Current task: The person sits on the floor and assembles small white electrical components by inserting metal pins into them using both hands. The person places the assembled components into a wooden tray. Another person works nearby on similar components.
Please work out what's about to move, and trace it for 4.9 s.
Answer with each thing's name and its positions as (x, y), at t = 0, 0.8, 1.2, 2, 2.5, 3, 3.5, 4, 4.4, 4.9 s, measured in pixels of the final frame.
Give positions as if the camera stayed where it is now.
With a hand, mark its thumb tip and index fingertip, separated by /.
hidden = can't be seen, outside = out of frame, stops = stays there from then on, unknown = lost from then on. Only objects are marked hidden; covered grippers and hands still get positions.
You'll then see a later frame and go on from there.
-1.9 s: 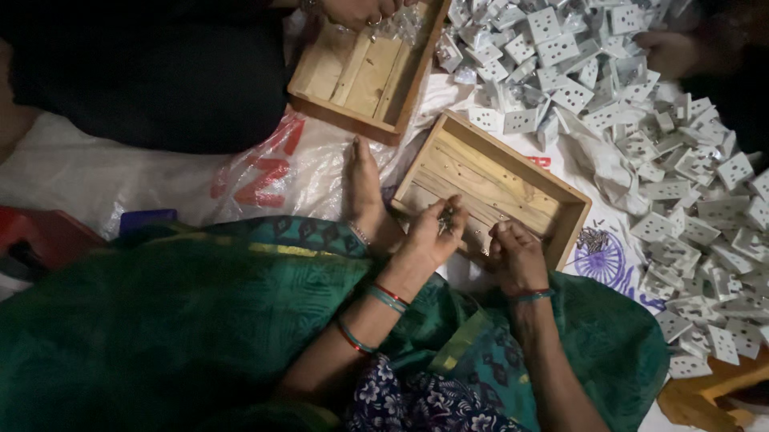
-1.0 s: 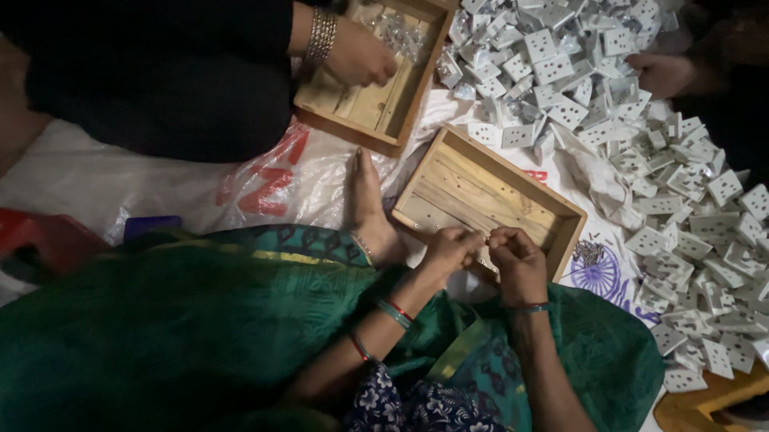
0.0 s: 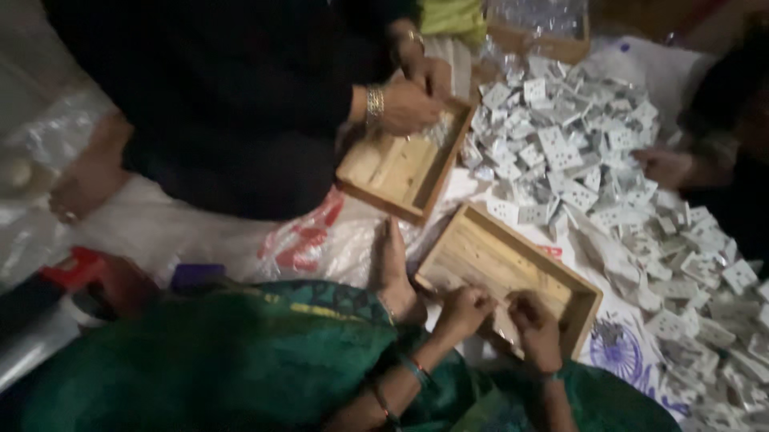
handful of small metal pins: hidden hidden hidden hidden hidden hidden (489, 297) (490, 282) (490, 275) (498, 277)
small clear plastic pouch: (505, 325) (519, 316) hidden hidden hidden (513, 305) (521, 296) (515, 298) (519, 297) (536, 314)
left hand: (498, 304)/(488, 309) (492, 268)/(494, 281) (500, 276)/(500, 281) (497, 264)/(496, 269) (492, 258)/(489, 269) (510, 277)/(509, 285) (508, 283)/(508, 291) (508, 283)/(503, 287) (509, 277)/(499, 281) (519, 276)/(511, 279)
right hand: (511, 314)/(508, 303) (525, 284)/(522, 287) (507, 252)/(504, 253) (423, 136)/(427, 131) (448, 184)/(446, 181) (518, 284)/(517, 282) (522, 285)/(521, 282) (524, 299)/(518, 282) (528, 297)/(526, 277) (532, 289)/(530, 276)

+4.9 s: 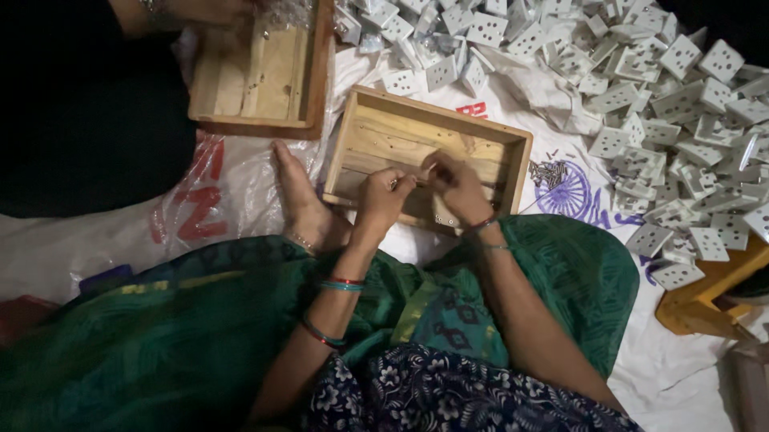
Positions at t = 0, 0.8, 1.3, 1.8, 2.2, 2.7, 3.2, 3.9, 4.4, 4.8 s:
handful of small metal pins: (394, 184) (391, 177) (390, 178) (389, 178) (392, 197) (393, 209) (395, 193) (400, 192) stops
small clear plastic pouch: (442, 208) (437, 206) (439, 204) (434, 201) (417, 193) (420, 192) (422, 191) (429, 204) stops
left hand: (414, 176)/(410, 180) (408, 171)/(407, 174) (409, 171)/(408, 174) (413, 170)/(417, 176) (405, 172)/(409, 187) (403, 186)/(415, 184) (408, 187)/(409, 186) (425, 184)/(420, 187) (424, 188)/(422, 184) (421, 182)/(417, 182)
right hand: (432, 183)/(425, 170) (430, 183)/(423, 170) (428, 182)/(424, 169) (417, 175)/(412, 173) (415, 180)/(412, 176) (563, 140)/(568, 131) (433, 165)/(426, 170) (429, 185)/(425, 181) stops

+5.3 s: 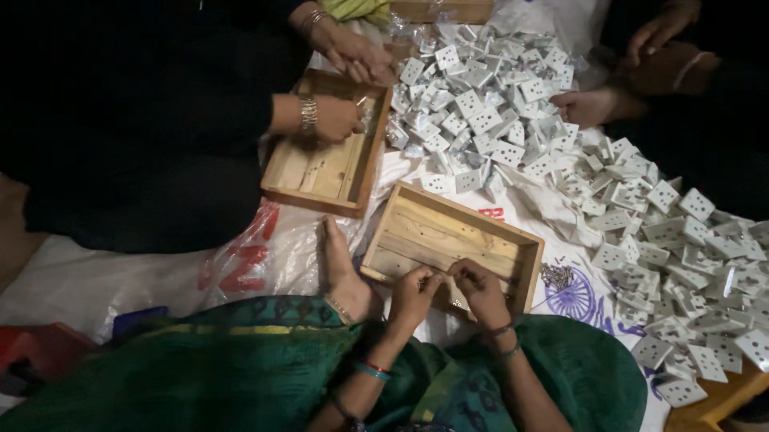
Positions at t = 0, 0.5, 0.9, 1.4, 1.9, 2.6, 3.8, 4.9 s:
handful of small metal pins: (424, 283) (427, 279) (423, 272) (419, 275) (420, 277) (422, 280) (417, 273) (418, 299)
right hand: (454, 277)/(449, 273) (446, 287)/(445, 275) (448, 283)/(445, 269) (460, 267)/(456, 261) (454, 267)/(451, 269) (446, 279)/(442, 270) (450, 276)/(445, 266) (571, 256)/(581, 247)

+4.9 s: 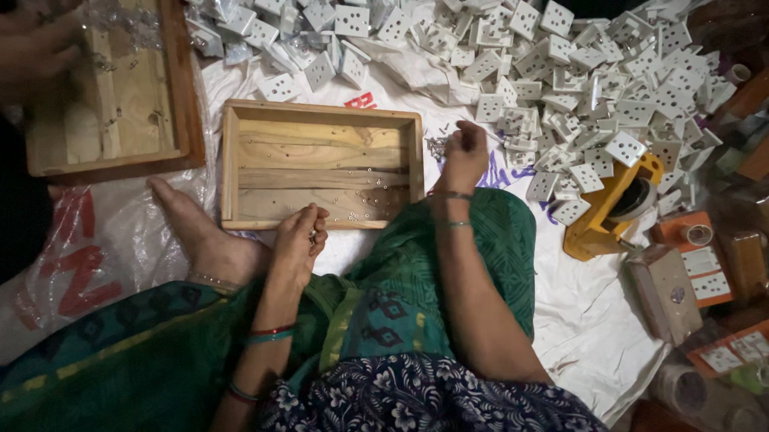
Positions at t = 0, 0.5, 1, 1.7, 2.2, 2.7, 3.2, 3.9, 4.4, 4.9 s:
handful of small metal pins: (314, 236) (316, 235) (319, 234) (312, 218) (319, 219) (307, 217) (314, 206) (309, 219) stops
small clear plastic pouch: hidden hidden (375, 204) (345, 215) stops
left hand: (314, 207)/(324, 217) (315, 209)/(325, 216) (326, 209)/(331, 211) (333, 210)/(333, 196) (334, 208)/(332, 208) (324, 203)/(321, 206) (327, 192)/(323, 196) (327, 201)/(332, 204) (329, 203)/(329, 204) (323, 201)/(323, 203)
right hand: (454, 133)/(461, 120) (479, 121)/(482, 121) (370, 175)/(363, 162) (330, 198)/(324, 188) (332, 201)/(325, 186) (340, 200)/(333, 192) (346, 194)/(335, 184) (333, 191)/(341, 206) (333, 196)/(334, 203) (348, 198)/(333, 188)

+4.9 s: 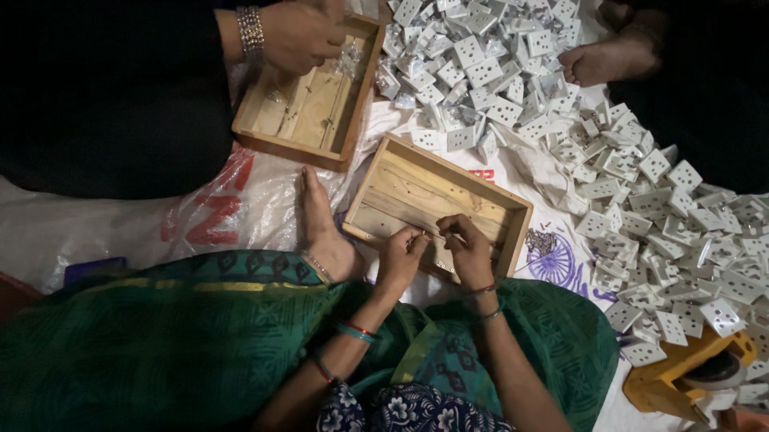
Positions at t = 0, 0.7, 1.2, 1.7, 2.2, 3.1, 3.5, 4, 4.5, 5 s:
small clear plastic pouch: (442, 254) (446, 257) (442, 257) (448, 252) (425, 249) (437, 253) (438, 257) (443, 258) stops
right hand: (446, 243)/(439, 230) (443, 245)/(438, 229) (434, 240)/(428, 235) (460, 232)/(457, 229) (421, 246)/(425, 246) (433, 239)/(432, 233) (433, 244)/(428, 240) (441, 242)/(439, 232) stops

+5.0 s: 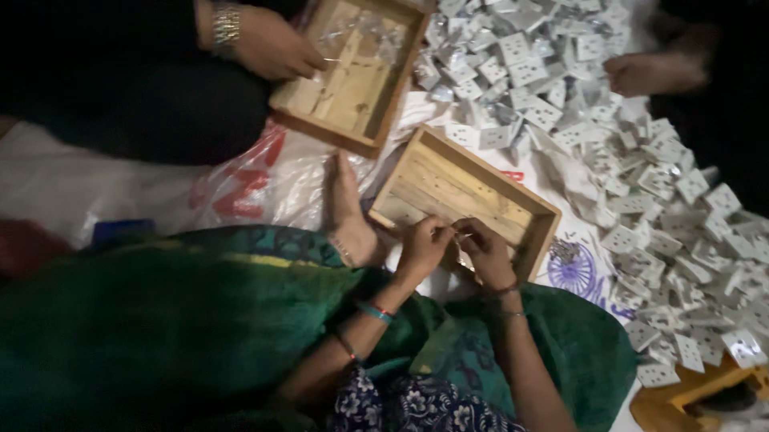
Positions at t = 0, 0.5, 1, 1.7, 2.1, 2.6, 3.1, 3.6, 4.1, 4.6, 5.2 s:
left hand: (452, 228)/(449, 227) (445, 225)/(453, 231) (446, 224)/(452, 236) (457, 234)/(456, 242) (455, 233)/(453, 235) (453, 233)/(451, 234) (452, 231)/(449, 233) (453, 230)/(450, 232) (445, 229)/(450, 230) (444, 222)/(453, 232) (458, 236)/(457, 228)
right hand: (462, 241)/(457, 230) (468, 230)/(467, 225) (446, 250)/(445, 243) (462, 235)/(462, 236) (472, 239)/(471, 230) (454, 250)/(452, 240) (470, 237)/(469, 229) (467, 239)/(463, 233) (474, 241)/(471, 230) (442, 250)/(444, 244) (465, 230)/(465, 231)

